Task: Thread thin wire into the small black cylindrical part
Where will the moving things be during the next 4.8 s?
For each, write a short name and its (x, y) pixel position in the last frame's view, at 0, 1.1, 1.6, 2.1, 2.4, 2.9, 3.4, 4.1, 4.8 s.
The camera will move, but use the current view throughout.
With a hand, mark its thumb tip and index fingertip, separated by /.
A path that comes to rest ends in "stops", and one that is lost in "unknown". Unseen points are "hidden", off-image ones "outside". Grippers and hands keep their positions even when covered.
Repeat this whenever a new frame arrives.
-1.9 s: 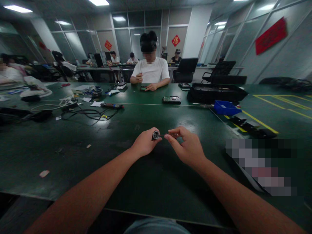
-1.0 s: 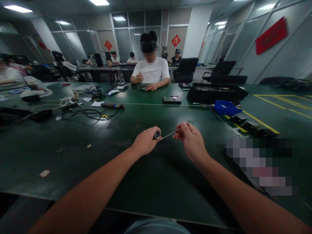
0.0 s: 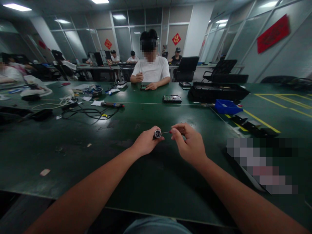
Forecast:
right hand: (172, 129)/(171, 129) (179, 123)/(175, 126) (173, 128)/(172, 129) (182, 120)/(177, 124) (181, 122)/(177, 124) (170, 129)/(175, 135) (174, 129)/(171, 128) (180, 123)/(177, 127) (167, 132)/(174, 138)

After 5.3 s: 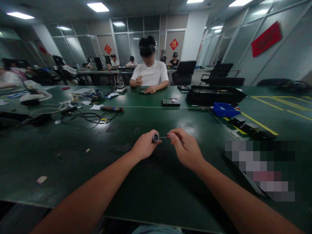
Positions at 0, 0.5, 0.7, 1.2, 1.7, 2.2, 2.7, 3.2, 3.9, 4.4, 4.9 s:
thin red-handled screwdriver: (168, 137) (176, 132) (174, 132) (168, 136) (170, 135) (175, 133) (174, 134) (174, 135) hidden hidden hidden
small round connector insert: (156, 138) (156, 138) (156, 137) (156, 137) (155, 136) (155, 137) (157, 139) (159, 144) (154, 151) (159, 146) (164, 141)
left hand: (161, 141)/(158, 139) (160, 141)/(158, 139) (161, 141)/(158, 139) (161, 141)/(159, 138) (160, 140)/(158, 137) (160, 140)/(157, 138) (160, 142)/(158, 140) (159, 144)/(158, 142) (154, 138)/(153, 136) (155, 138)/(153, 137) (159, 142)/(159, 140)
right hand: (171, 135)/(168, 136) (181, 124)/(178, 128) (179, 126)/(176, 128) (169, 134)/(173, 137) (173, 132)/(172, 130) (180, 126)/(176, 129) (180, 127)/(176, 131) (177, 129)/(175, 133) (162, 149)/(160, 148) (158, 155)/(158, 154) (165, 145)/(160, 140)

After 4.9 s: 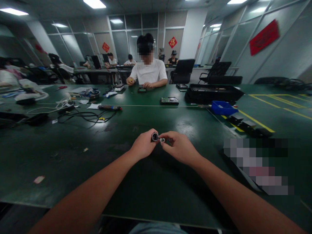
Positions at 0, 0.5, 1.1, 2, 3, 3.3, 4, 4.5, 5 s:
small round connector insert: (163, 140) (159, 140) (159, 141) (153, 136) stops
right hand: (163, 143)/(158, 139) (160, 143)/(159, 139) (161, 142)/(163, 139) (174, 128)/(171, 126) (176, 126)/(174, 123) (170, 130)/(172, 131) (164, 137)/(173, 141) (169, 134)/(166, 132) (181, 122)/(177, 126)

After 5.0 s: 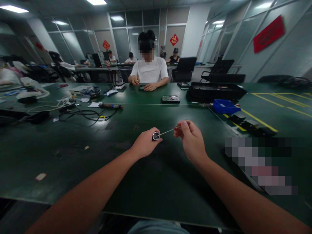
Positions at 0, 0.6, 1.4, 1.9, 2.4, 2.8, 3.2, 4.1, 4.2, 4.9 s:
thin red-handled screwdriver: (175, 129) (169, 133) (170, 131) (175, 128) (174, 131) hidden hidden hidden hidden hidden
small round connector insert: (156, 136) (155, 135) (155, 135) (157, 135) (162, 149) (162, 149) (161, 146) (159, 139) stops
right hand: (182, 121)/(178, 124) (170, 129)/(173, 133) (176, 127)/(173, 125) (184, 120)/(179, 124) (179, 125)/(175, 128) (172, 134)/(169, 135) (163, 155)/(165, 151) (162, 141)/(158, 138) (162, 141)/(160, 136) (162, 139)/(163, 138)

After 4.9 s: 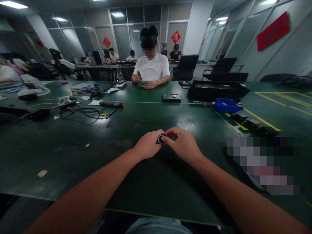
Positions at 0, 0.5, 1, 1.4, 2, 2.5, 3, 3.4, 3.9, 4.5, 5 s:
black cylindrical part with silver rim: (160, 139) (157, 134) (155, 132) (155, 133) (155, 133) (157, 134) (157, 134) (157, 136) stops
small round connector insert: (161, 139) (157, 134) (156, 132) (155, 133) (155, 133) (157, 134) (158, 134) (159, 137) (164, 151) (163, 144) (162, 137)
left hand: (164, 142)/(165, 140) (163, 138)/(161, 135) (161, 136)/(159, 133) (162, 136)/(159, 133) (161, 136)/(159, 133) (162, 138)/(161, 135) (163, 138)/(161, 135) (161, 139)/(160, 137) stops
right hand: (164, 137)/(164, 137) (171, 128)/(167, 124) (178, 126)/(175, 123) (171, 128)/(173, 130) (170, 132)/(168, 128) (180, 122)/(173, 124) (185, 119)/(179, 122) (179, 125)/(175, 127) (175, 126)/(172, 128) (165, 151)/(164, 152) (164, 137)/(161, 137)

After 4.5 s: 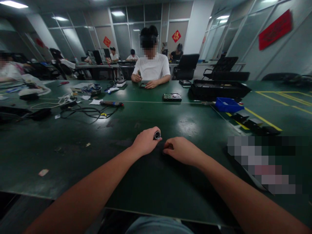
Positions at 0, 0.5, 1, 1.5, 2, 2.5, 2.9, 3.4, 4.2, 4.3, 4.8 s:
black cylindrical part with silver rim: (157, 135) (158, 136) (160, 138) (160, 138) (161, 141) (157, 133) stops
thin red-handled screwdriver: hidden hidden hidden hidden hidden hidden (173, 128) (169, 133) (168, 133) (169, 131) (174, 128)
small round connector insert: (163, 143) (162, 137) (161, 138) (161, 138) (162, 141) (157, 133) stops
left hand: (161, 139)/(159, 136) (161, 139)/(162, 137) (164, 141)/(166, 139) (162, 142)/(166, 140) (165, 144)/(166, 142) (163, 137)/(162, 134) (161, 135)/(159, 133) (162, 136)/(160, 133) stops
right hand: (165, 150)/(165, 152) (164, 136)/(162, 137) (164, 137)/(163, 136) (163, 139)/(166, 138) (164, 139)/(165, 139) (169, 130)/(167, 126) (179, 127)/(176, 122) (169, 130)/(178, 138) (170, 134)/(167, 130) (172, 130)/(170, 126) (180, 124)/(177, 124)

